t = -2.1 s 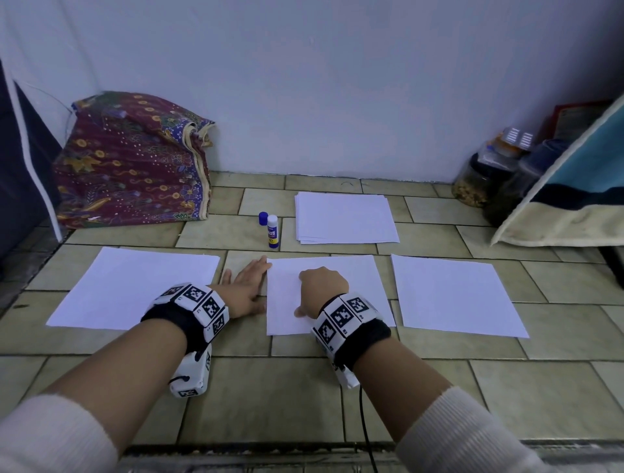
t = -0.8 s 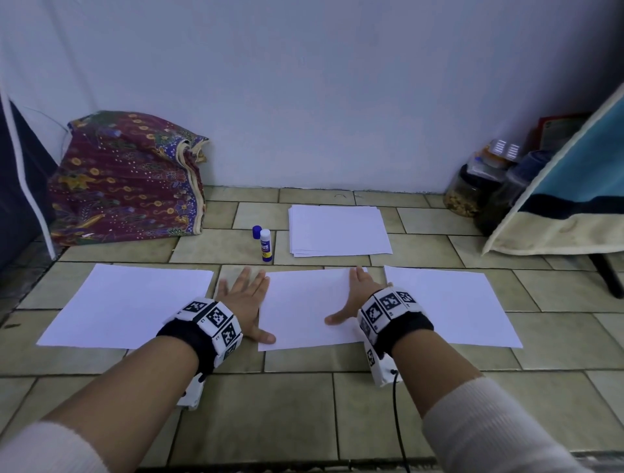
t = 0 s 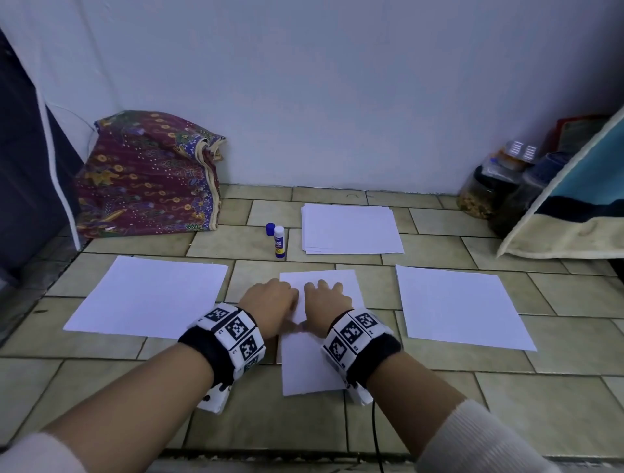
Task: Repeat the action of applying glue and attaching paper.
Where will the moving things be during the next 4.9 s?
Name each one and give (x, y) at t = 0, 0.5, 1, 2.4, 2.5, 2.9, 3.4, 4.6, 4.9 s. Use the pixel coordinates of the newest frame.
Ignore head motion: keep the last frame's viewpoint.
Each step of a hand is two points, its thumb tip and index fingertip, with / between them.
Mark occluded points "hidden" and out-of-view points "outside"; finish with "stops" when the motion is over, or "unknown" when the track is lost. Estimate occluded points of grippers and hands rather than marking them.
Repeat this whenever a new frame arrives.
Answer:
white paper sheet (glued pair): (320, 330) (323, 328) (323, 326) (308, 321) (304, 333) (320, 329) (329, 332) (318, 309) (318, 306)
left hand: (304, 323)/(289, 302) (295, 332)/(280, 277) (286, 325)/(272, 298) (289, 322)/(261, 298) (296, 318)/(287, 288) (294, 337)/(282, 284) (293, 340)/(280, 281) (286, 330)/(270, 272) unknown
right hand: (299, 324)/(312, 293) (302, 323)/(311, 268) (313, 317)/(319, 305) (343, 308)/(347, 295) (332, 301)/(335, 295) (304, 328)/(295, 280) (326, 319)/(325, 265) (362, 337)/(370, 265) (357, 324)/(366, 259)

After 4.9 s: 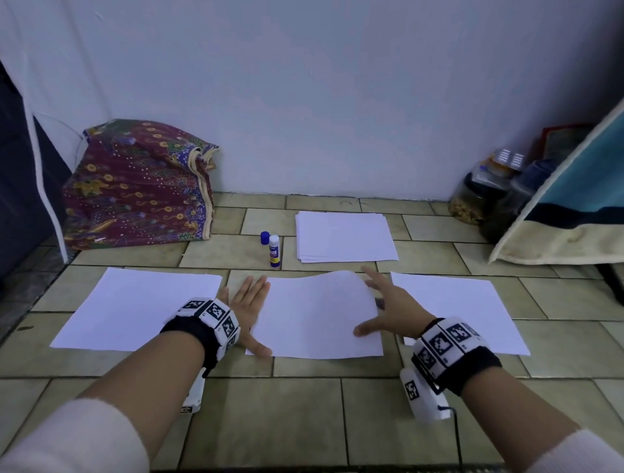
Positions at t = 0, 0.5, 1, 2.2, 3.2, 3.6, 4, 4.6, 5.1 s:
white paper sheet (glued pair): (314, 315) (324, 301) (353, 220) (345, 235) stops
white paper sheet: (139, 309) (139, 309) (139, 309) (139, 309) (139, 309) (139, 310) (136, 310) (276, 308) (283, 320)
right hand: (355, 333)/(361, 268) (371, 320)/(361, 295) (390, 240)/(385, 218) (352, 287)/(369, 249) (363, 365)/(389, 287) (365, 366)/(389, 287) (365, 365)/(390, 287) (365, 360)/(387, 285) (348, 257)/(362, 256)

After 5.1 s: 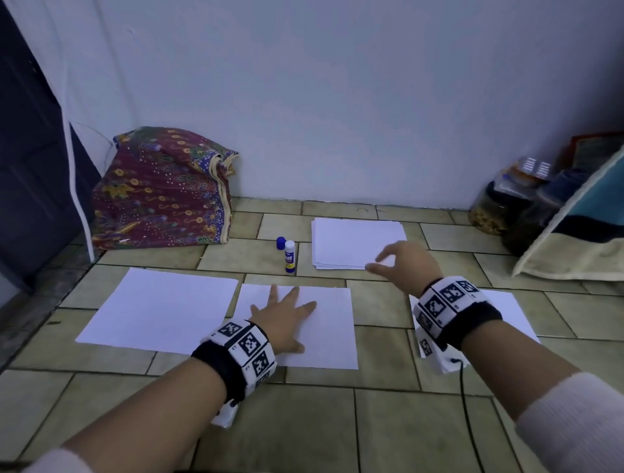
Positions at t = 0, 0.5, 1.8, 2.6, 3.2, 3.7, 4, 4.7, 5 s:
white paper sheet: (296, 326) (295, 324) (311, 339) (310, 340) (317, 347) (324, 345) stops
glue stick: (290, 257) (290, 257) (325, 273) (370, 307) (368, 278) (321, 268) (322, 273) (373, 327) (389, 341)
left hand: (302, 349)/(313, 303) (302, 348)/(310, 302) (318, 342)/(315, 299) (317, 342)/(325, 289) (322, 340)/(323, 299) (319, 331)/(305, 294) (318, 330)/(305, 290) (320, 341)/(305, 283) (319, 342)/(302, 287)
right hand: (363, 265)/(378, 264) (289, 263)/(295, 254) (333, 269)/(323, 265) (371, 310)/(363, 306) (368, 279)/(366, 273) (323, 270)/(320, 265) (321, 276)/(320, 269) (377, 329)/(367, 321) (390, 347)/(381, 335)

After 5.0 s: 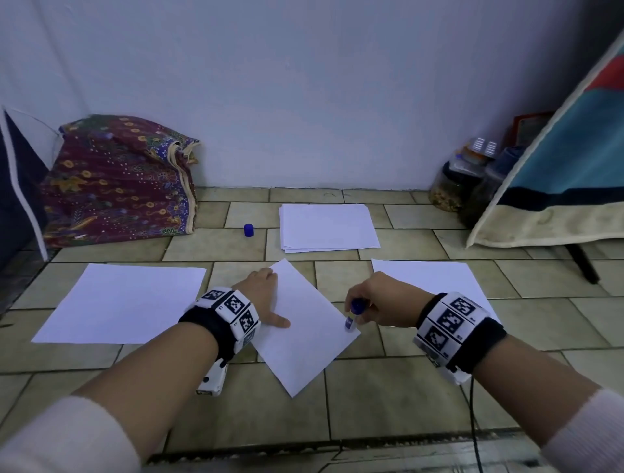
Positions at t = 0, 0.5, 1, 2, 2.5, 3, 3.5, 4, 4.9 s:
white paper sheet: (293, 324) (290, 317) (283, 324) (282, 325) (276, 329) (294, 326) (295, 329) (294, 327) (294, 323)
glue stick: (354, 313) (344, 268) (314, 252) (336, 293) (343, 274) (307, 256) (285, 255) (308, 277) (354, 290)
left hand: (290, 321)/(271, 271) (293, 317)/(310, 285) (292, 312)/(291, 271) (288, 314)/(304, 278) (277, 303)/(277, 278) (284, 307)/(273, 274) (281, 307)/(269, 279) (282, 307)/(272, 271) (254, 301)/(265, 274)
right hand: (356, 319)/(347, 308) (343, 268)/(345, 264) (315, 250)/(310, 246) (337, 296)/(329, 290) (341, 276)/(336, 270) (305, 256)/(303, 250) (288, 257)/(283, 250) (309, 280)/(305, 272) (349, 298)/(353, 287)

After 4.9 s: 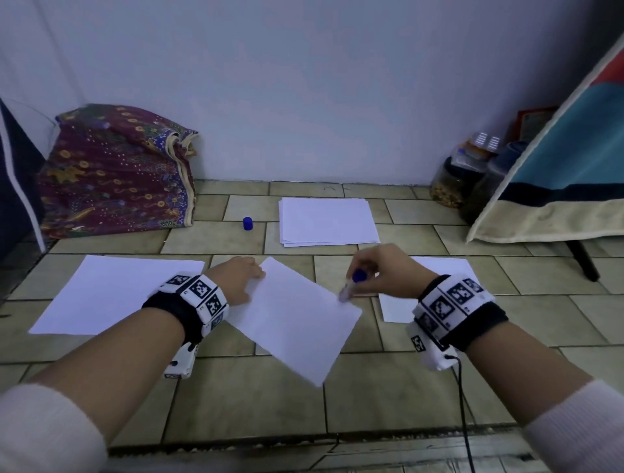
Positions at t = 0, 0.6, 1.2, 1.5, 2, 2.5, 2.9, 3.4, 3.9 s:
white paper sheet: (293, 317) (300, 301) (301, 295) stops
white paper sheet: (434, 291) (434, 291) (434, 291) (434, 291) (434, 291) (434, 289) (423, 262) (297, 279) (301, 285)
glue stick: (353, 285) (279, 242) (255, 233) stops
left hand: (252, 294)/(264, 267) (262, 304)/(255, 273) (254, 308)/(255, 272) (258, 312)/(255, 273) (259, 321)/(256, 273) (260, 322)/(256, 274) (261, 323)/(256, 274) (265, 325)/(254, 273) (260, 322)/(253, 274)
right hand: (348, 292)/(351, 282) (277, 229)/(267, 234) (254, 237)/(258, 228) (270, 234)/(279, 216) (388, 318)/(411, 259) (398, 304)/(411, 261) (420, 263)/(419, 244) (292, 274)/(291, 264) (288, 280)/(290, 275)

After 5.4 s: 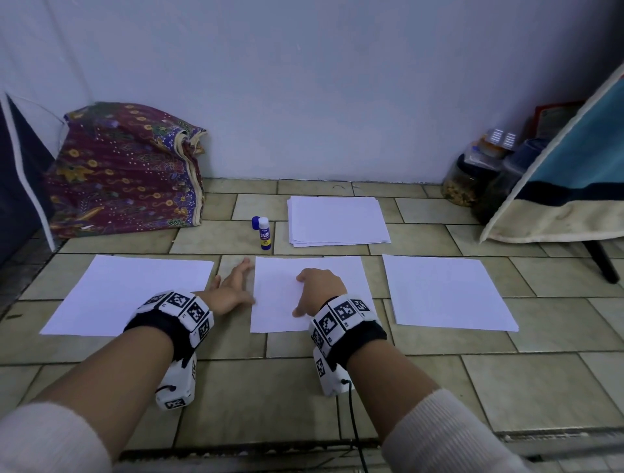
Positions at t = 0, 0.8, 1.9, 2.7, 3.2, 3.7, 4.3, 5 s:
white paper sheet: (312, 294) (315, 293) (296, 320) (307, 323) (313, 322) (301, 302) (304, 301) (314, 330)
left hand: (263, 301)/(256, 265) (260, 330)/(261, 268) (292, 313)/(290, 279) (275, 322)/(264, 272) (274, 312)/(249, 291) (266, 329)/(251, 272) (267, 326)/(251, 270) (286, 315)/(282, 295)
right hand: (295, 311)/(302, 281) (277, 303)/(272, 268) (332, 299)/(331, 283) (295, 310)/(286, 269) (325, 290)/(324, 275) (284, 315)/(267, 275) (339, 280)/(337, 261) (285, 316)/(297, 280)

